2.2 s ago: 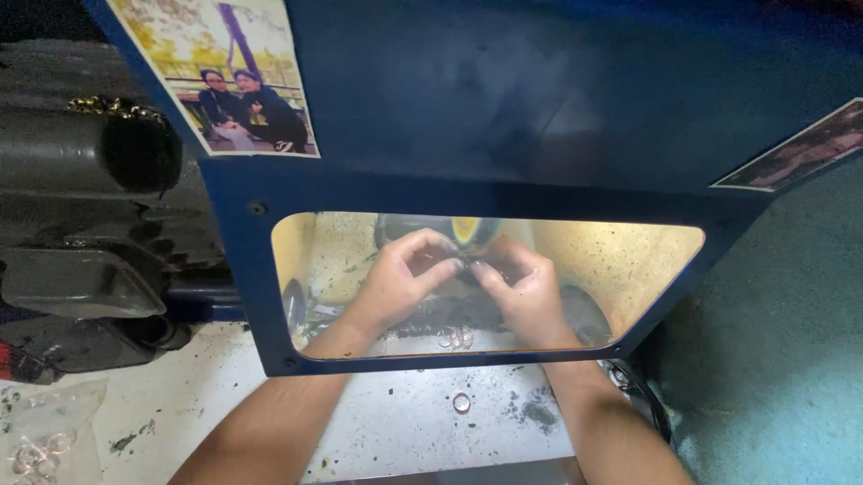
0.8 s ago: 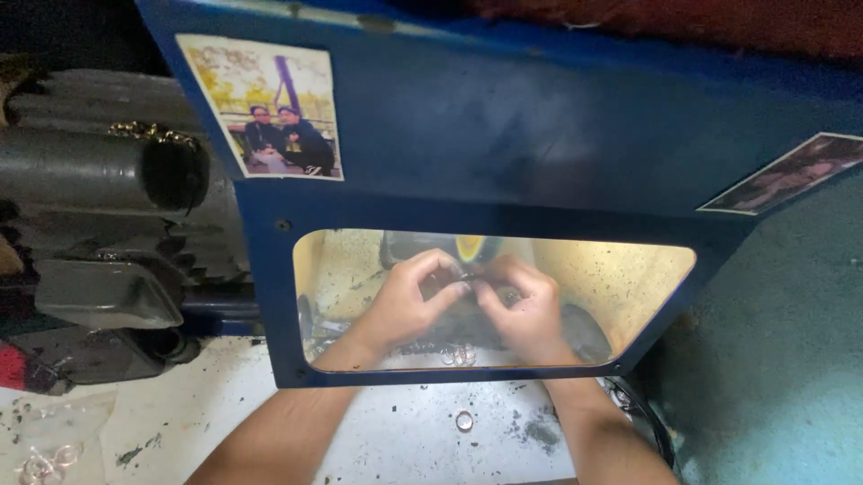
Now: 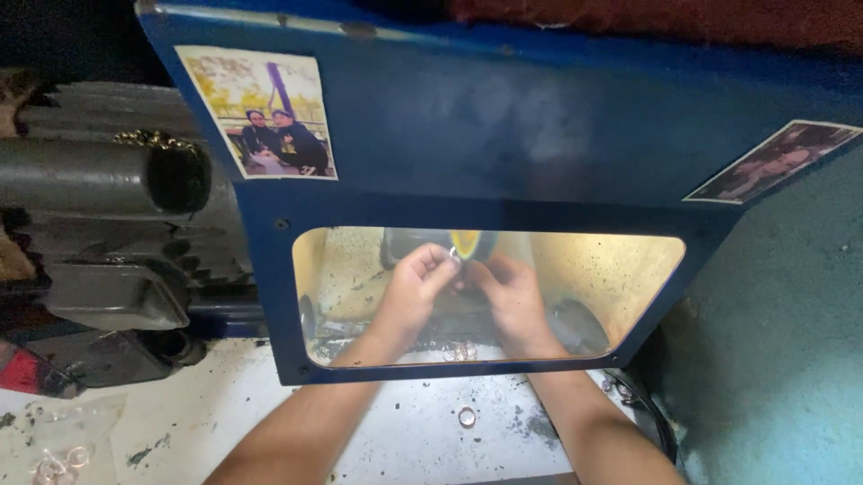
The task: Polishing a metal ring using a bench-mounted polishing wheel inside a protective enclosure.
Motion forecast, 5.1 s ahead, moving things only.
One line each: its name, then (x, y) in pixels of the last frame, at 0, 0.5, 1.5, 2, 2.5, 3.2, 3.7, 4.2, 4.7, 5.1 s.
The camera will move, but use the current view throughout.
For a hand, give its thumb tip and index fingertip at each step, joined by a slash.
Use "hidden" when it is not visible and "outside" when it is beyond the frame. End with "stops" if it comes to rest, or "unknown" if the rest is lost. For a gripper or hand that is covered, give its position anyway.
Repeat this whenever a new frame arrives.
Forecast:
metal ring: (456, 256) (466, 270) (457, 257) (465, 270) (459, 257) (464, 277) (464, 271) (461, 263) (458, 260) (462, 272)
left hand: (457, 262)/(458, 263) (464, 275)/(460, 267) (455, 262)/(459, 261) (462, 270)/(462, 267) (457, 262)/(465, 261) (461, 281)/(459, 272) (467, 277)/(468, 274) (460, 262)/(467, 265) (455, 265)/(460, 265) (460, 272)/(461, 270)

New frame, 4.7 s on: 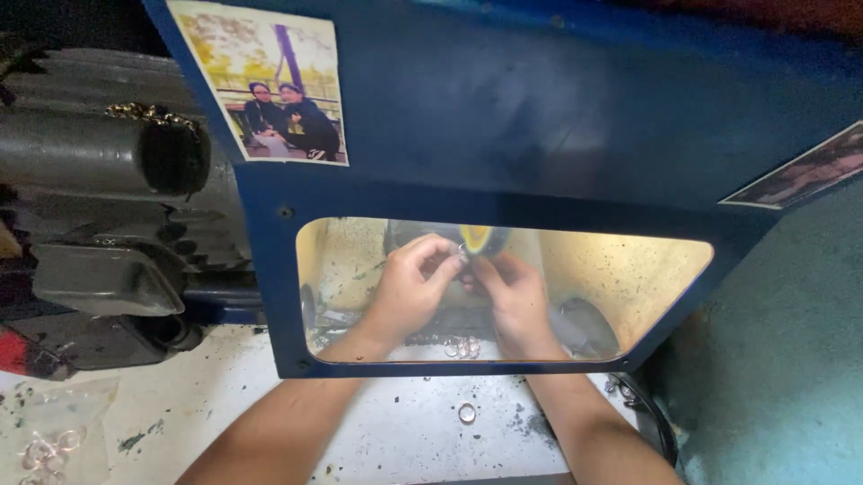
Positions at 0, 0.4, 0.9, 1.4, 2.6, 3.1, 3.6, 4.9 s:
metal ring: (464, 252) (468, 264) (469, 256) (466, 264) (467, 254) (463, 248) (471, 275) (466, 256)
left hand: (462, 257)/(467, 257) (467, 265)/(467, 262) (475, 258)/(481, 253) (464, 265)/(463, 264) (465, 257)/(474, 263) (461, 253)/(468, 256) (471, 277)/(470, 280) (462, 254)/(468, 260)
right hand: (470, 254)/(464, 262) (474, 267)/(474, 261) (475, 257)/(476, 262) (463, 268)/(467, 277) (470, 259)/(466, 256) (461, 257)/(462, 257) (474, 272)/(469, 273) (471, 264)/(469, 264)

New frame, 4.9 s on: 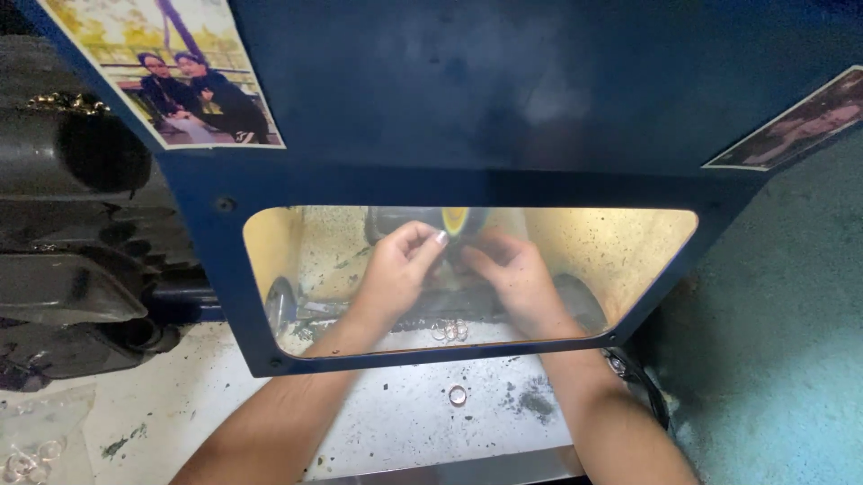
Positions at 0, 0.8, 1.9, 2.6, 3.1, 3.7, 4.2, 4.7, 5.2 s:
metal ring: (448, 238) (452, 261) (449, 254) (449, 244) (445, 236) (454, 249) (451, 239) (445, 237) (457, 254)
left hand: (443, 237)/(449, 243) (447, 259)/(445, 270) (454, 261)/(450, 246) (449, 246)/(453, 241) (450, 240)/(455, 231) (453, 251)/(455, 248) (454, 243)/(462, 242) (448, 243)/(452, 240) (457, 263)/(454, 259)
right hand: (452, 247)/(451, 247) (458, 270)/(474, 257) (454, 255)/(453, 246) (452, 247)/(448, 248) (456, 236)/(452, 249) (457, 252)/(460, 248) (451, 243)/(444, 247) (460, 238)/(453, 254) (457, 251)/(454, 255)

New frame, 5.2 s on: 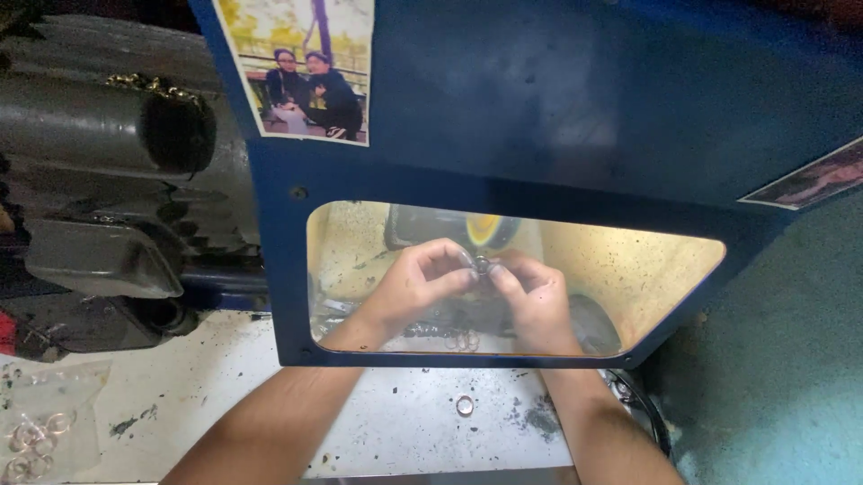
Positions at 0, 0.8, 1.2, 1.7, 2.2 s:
metal ring: (481, 264) (470, 247) (478, 260) (465, 257) (446, 240)
left hand: (482, 272)/(479, 269) (467, 244)/(477, 252) (485, 269)/(482, 273) (464, 260)/(466, 262) (441, 242)/(448, 250)
right hand: (481, 262)/(476, 266) (474, 249)/(468, 258) (481, 266)/(476, 269) (468, 266)/(471, 252) (481, 278)/(472, 245)

